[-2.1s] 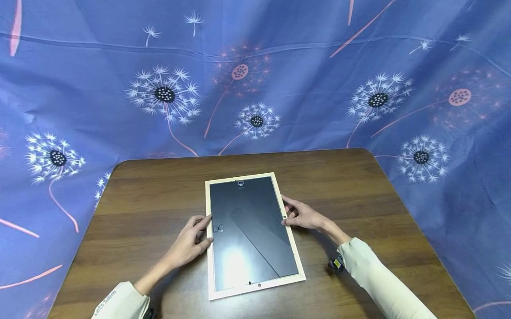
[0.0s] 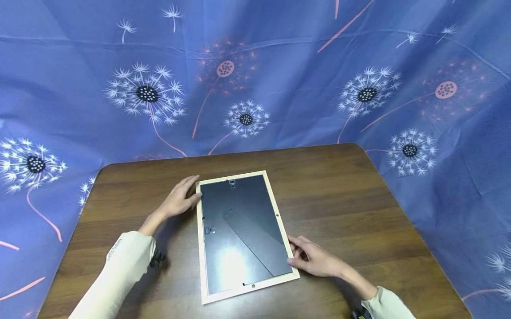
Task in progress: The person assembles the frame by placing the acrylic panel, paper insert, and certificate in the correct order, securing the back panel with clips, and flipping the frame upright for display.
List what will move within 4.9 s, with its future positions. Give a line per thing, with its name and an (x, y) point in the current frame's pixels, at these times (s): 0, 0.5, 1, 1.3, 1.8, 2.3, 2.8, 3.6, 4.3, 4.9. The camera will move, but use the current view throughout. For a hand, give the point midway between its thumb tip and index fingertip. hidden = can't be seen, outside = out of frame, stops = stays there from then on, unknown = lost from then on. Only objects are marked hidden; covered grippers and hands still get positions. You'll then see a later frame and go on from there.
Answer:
left hand: (202, 187) (192, 200) (191, 251) (198, 240) (199, 239) (195, 241) (196, 243) (196, 242) (203, 197) (200, 209)
right hand: (290, 251) (302, 244) (302, 212) (300, 215) (300, 216) (299, 216) (299, 216) (299, 217) (303, 247) (311, 227)

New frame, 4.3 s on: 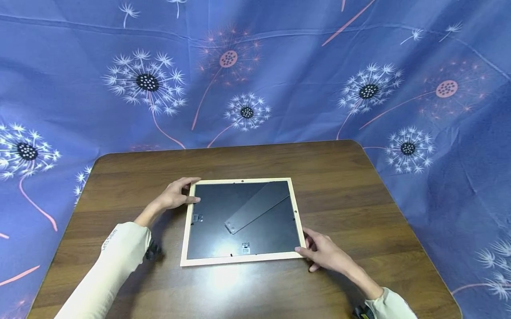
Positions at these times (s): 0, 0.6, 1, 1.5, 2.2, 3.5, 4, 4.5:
wooden picture frame: (243, 219) (245, 222) (248, 240) (240, 219) (238, 218) (239, 218) (247, 221) (247, 219)
left hand: (203, 190) (199, 203) (197, 252) (205, 239) (205, 237) (202, 239) (218, 261) (204, 215)
right hand: (302, 242) (310, 222) (313, 223) (287, 187) (282, 205) (283, 205) (282, 199) (290, 204)

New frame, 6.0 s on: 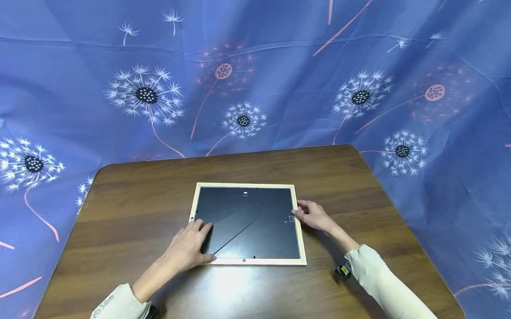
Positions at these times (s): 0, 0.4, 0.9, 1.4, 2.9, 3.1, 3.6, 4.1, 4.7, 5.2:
wooden picture frame: (245, 222) (245, 223) (244, 223) (244, 223) (245, 221) (244, 224) (234, 235) (234, 234) (231, 223) (243, 211)
left hand: (217, 241) (216, 232) (235, 204) (244, 193) (237, 211) (232, 218) (213, 236) (190, 242) (197, 250) (199, 243)
right hand: (299, 209) (297, 226) (294, 221) (297, 220) (288, 186) (289, 188) (292, 206) (291, 223) (286, 210) (297, 184)

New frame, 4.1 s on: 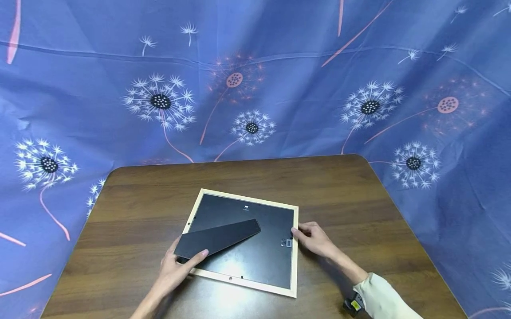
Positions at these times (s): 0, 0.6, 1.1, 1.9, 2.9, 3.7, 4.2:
wooden picture frame: (240, 239) (237, 228) (249, 216) (279, 206) (258, 201) (251, 197) (245, 199)
left hand: (196, 246) (203, 253) (205, 247) (184, 196) (228, 200) stops
right hand: (297, 231) (293, 217) (304, 191) (319, 179) (233, 247) (225, 250) unknown

